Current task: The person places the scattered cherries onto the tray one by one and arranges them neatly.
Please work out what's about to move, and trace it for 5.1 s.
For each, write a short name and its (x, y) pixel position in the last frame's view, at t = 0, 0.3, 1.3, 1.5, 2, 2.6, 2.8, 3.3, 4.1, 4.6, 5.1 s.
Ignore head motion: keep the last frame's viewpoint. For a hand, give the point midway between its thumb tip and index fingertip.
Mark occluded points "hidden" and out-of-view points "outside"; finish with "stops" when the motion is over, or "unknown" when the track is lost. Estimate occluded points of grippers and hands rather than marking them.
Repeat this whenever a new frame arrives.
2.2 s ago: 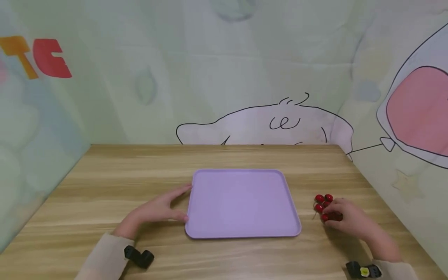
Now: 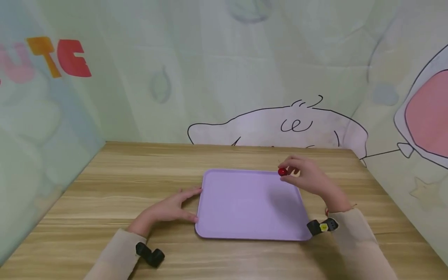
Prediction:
red cherry: (282, 172) (266, 169) (223, 175) (220, 177) (218, 181) stops
right hand: (270, 174) (254, 171) (213, 176) (209, 178) (207, 181) (205, 183) (205, 183) (205, 183) (223, 167) (264, 166) (310, 174)

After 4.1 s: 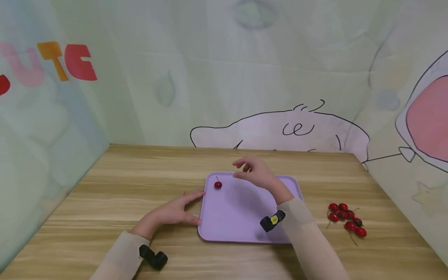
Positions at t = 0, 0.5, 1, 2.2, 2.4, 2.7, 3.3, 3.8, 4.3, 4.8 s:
red cherry: (361, 232) (361, 232) (361, 232) (361, 232) (361, 232) (361, 231) (361, 231) (362, 230) (358, 214) (340, 198)
right hand: (226, 170) (266, 169) (312, 177) (352, 220) (350, 225) (348, 229) (347, 230) (348, 229) (344, 212) (326, 198)

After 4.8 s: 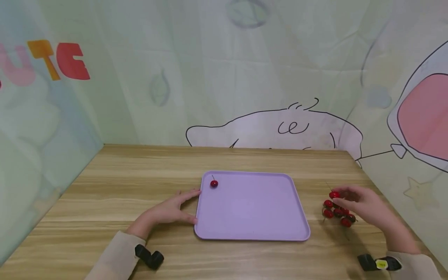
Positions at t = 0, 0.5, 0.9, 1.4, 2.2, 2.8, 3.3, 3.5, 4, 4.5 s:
red cherry: (335, 194) (311, 184) (292, 178) (271, 172) (242, 172) (232, 178) (228, 181) stops
right hand: (321, 195) (298, 183) (280, 179) (260, 173) (231, 173) (221, 179) (218, 182) stops

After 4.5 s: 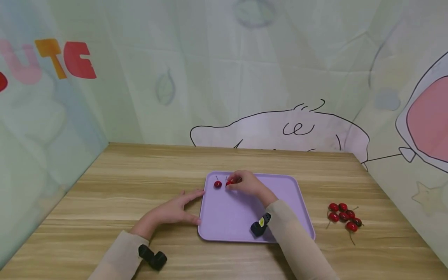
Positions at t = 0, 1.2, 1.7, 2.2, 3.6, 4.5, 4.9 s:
right hand: (219, 184) (283, 169) (318, 180) (336, 192) (342, 215) (345, 217) (348, 211)

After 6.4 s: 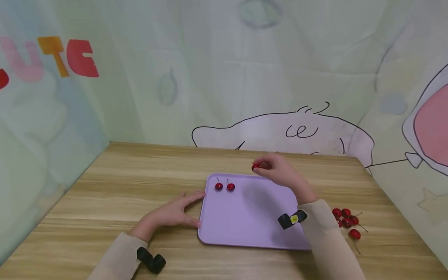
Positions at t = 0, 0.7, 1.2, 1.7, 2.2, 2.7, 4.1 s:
dark red cherry: (256, 167) (246, 178) (244, 182) (243, 184) stops
right hand: (245, 168) (234, 178) (234, 183) (233, 185) (232, 185) (231, 184) (302, 180)

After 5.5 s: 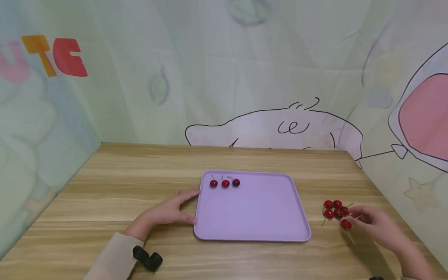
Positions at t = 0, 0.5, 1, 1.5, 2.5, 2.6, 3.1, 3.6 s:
red cherry: (346, 224) (345, 224) (345, 224) (340, 214) (294, 177) (289, 175) (267, 170) (255, 173)
right hand: (336, 215) (334, 220) (332, 221) (330, 213) (282, 177) (278, 176) (257, 170) (245, 173)

